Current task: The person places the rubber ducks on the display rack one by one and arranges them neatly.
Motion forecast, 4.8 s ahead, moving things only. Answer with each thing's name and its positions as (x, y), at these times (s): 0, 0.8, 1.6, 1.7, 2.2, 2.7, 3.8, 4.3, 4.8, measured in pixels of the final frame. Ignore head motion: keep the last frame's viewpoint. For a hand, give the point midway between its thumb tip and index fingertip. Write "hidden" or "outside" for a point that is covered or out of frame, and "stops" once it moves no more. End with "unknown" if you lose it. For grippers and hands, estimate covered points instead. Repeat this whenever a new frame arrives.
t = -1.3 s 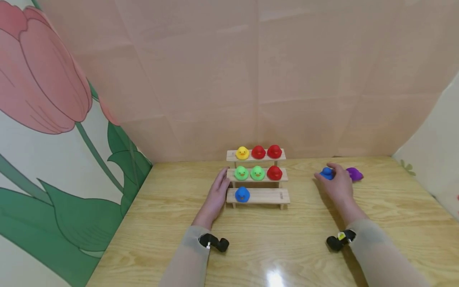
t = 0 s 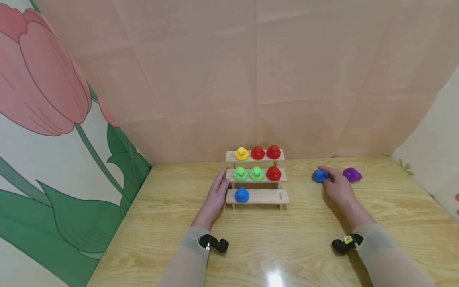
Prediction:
blue rubber duck: (320, 176) (315, 179) (313, 181) (312, 181) (306, 184) (295, 188) (265, 194) (260, 195) (258, 195)
right hand: (331, 174) (319, 176) (320, 178) (320, 179) (313, 183) (302, 188) (272, 196) (265, 195) (264, 196)

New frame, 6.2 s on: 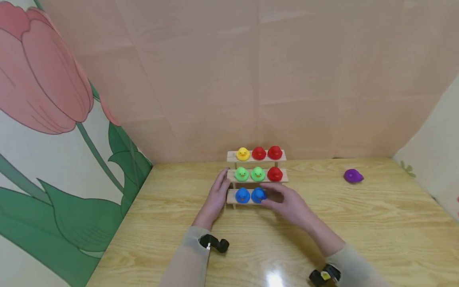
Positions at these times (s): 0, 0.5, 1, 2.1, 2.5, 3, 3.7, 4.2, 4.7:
right hand: (269, 193) (292, 182) (318, 168) (362, 167) (366, 171) (370, 171) (368, 174) (366, 173) (356, 173)

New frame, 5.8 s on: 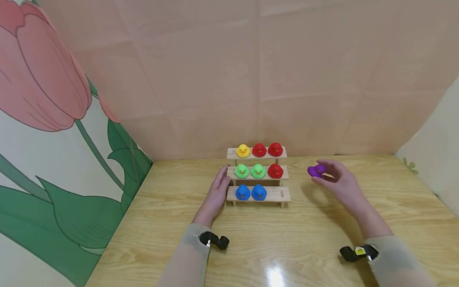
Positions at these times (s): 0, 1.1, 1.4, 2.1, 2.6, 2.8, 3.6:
purple rubber duck: (316, 171) (283, 191) (281, 193) stops
right hand: (324, 170) (289, 192) (288, 195) (284, 196) stops

